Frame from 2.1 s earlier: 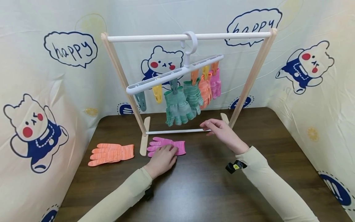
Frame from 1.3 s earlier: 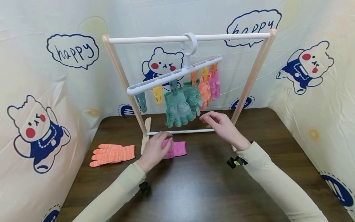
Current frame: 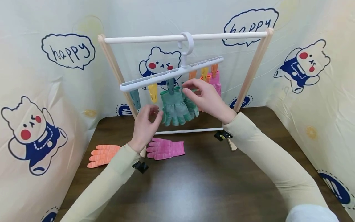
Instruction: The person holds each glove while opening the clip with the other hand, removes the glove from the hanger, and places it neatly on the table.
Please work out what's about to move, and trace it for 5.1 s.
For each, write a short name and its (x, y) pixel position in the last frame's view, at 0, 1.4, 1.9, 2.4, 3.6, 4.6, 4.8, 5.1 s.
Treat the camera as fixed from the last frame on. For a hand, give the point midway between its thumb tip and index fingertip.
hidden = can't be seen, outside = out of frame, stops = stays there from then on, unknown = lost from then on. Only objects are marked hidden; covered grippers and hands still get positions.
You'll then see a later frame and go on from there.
green knit glove: (175, 107) (173, 109) (174, 110) (174, 112) (173, 115) (169, 121) stops
left hand: (155, 111) (161, 103) (160, 105) (161, 105) (162, 109) (157, 116) stops
right hand: (178, 89) (164, 80) stops

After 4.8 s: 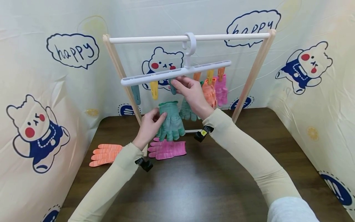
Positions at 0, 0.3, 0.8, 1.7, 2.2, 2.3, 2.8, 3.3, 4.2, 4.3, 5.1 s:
green knit glove: (171, 121) (171, 122) (172, 122) (171, 127) (172, 130) (173, 130) (175, 136) (183, 136) (212, 127) (216, 129) (208, 149)
left hand: (159, 117) (159, 117) (160, 118) (160, 123) (162, 126) (162, 127) (167, 131) (176, 130) (204, 128) (206, 130) (214, 153)
right hand: (167, 80) (168, 81) (170, 83) (188, 97) (204, 109) (207, 111) (217, 120) (221, 126) (227, 132) (227, 132) (234, 132)

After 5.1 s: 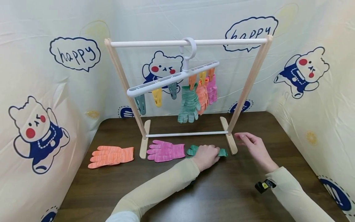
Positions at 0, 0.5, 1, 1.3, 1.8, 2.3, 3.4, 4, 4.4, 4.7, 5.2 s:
left hand: (213, 156) (211, 160) (210, 159) (210, 158) (208, 152) (199, 146) (182, 128) (176, 113) (176, 104) (177, 101) (180, 95)
right hand: (233, 135) (234, 136) (232, 136) (230, 137) (228, 135) (226, 132) (216, 118) (211, 108) (207, 101) (202, 98) (196, 93)

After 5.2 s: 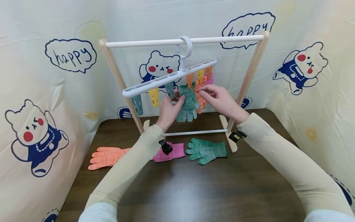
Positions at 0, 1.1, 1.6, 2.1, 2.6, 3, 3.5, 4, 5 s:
green knit glove: (187, 104) (187, 106) (186, 108) (185, 109) (183, 110) (182, 110) (181, 110) (181, 111) (175, 118)
left hand: (177, 94) (177, 97) (176, 97) (175, 98) (174, 99) (173, 98) (173, 99) (173, 100) (169, 109)
right hand: (193, 92) (188, 83) (188, 82) (185, 79) (181, 80) (182, 75) stops

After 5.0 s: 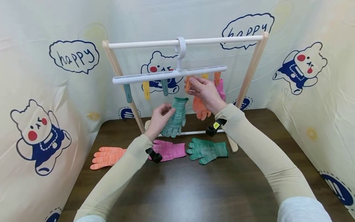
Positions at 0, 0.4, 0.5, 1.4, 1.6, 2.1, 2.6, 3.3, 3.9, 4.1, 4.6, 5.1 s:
green knit glove: (176, 118) (176, 120) (176, 120) (179, 126) (180, 129) (185, 135) (193, 142) (200, 154) (205, 161) (206, 166) (207, 173) (211, 176)
left hand: (170, 108) (170, 111) (170, 111) (173, 119) (175, 122) (181, 129) (189, 138) (197, 149) (204, 158) (207, 161) (206, 163) (209, 164)
right hand: (184, 77) (185, 78) (186, 79) (195, 91) (199, 94) (206, 97) (209, 101) (211, 103) (213, 104) (214, 105) (215, 107) (213, 109)

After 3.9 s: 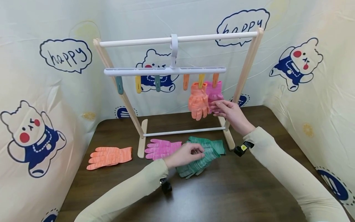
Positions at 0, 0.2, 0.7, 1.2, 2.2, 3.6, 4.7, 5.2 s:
green knit glove: (200, 160) (202, 165) (203, 172) (207, 174) (213, 174) stops
left hand: (200, 156) (203, 160) (203, 162) (206, 163) (211, 163) (193, 147) (184, 113) (183, 103)
right hand: (209, 103) (210, 104) (211, 106) (209, 107) (208, 109) (208, 106) (207, 100) (203, 92)

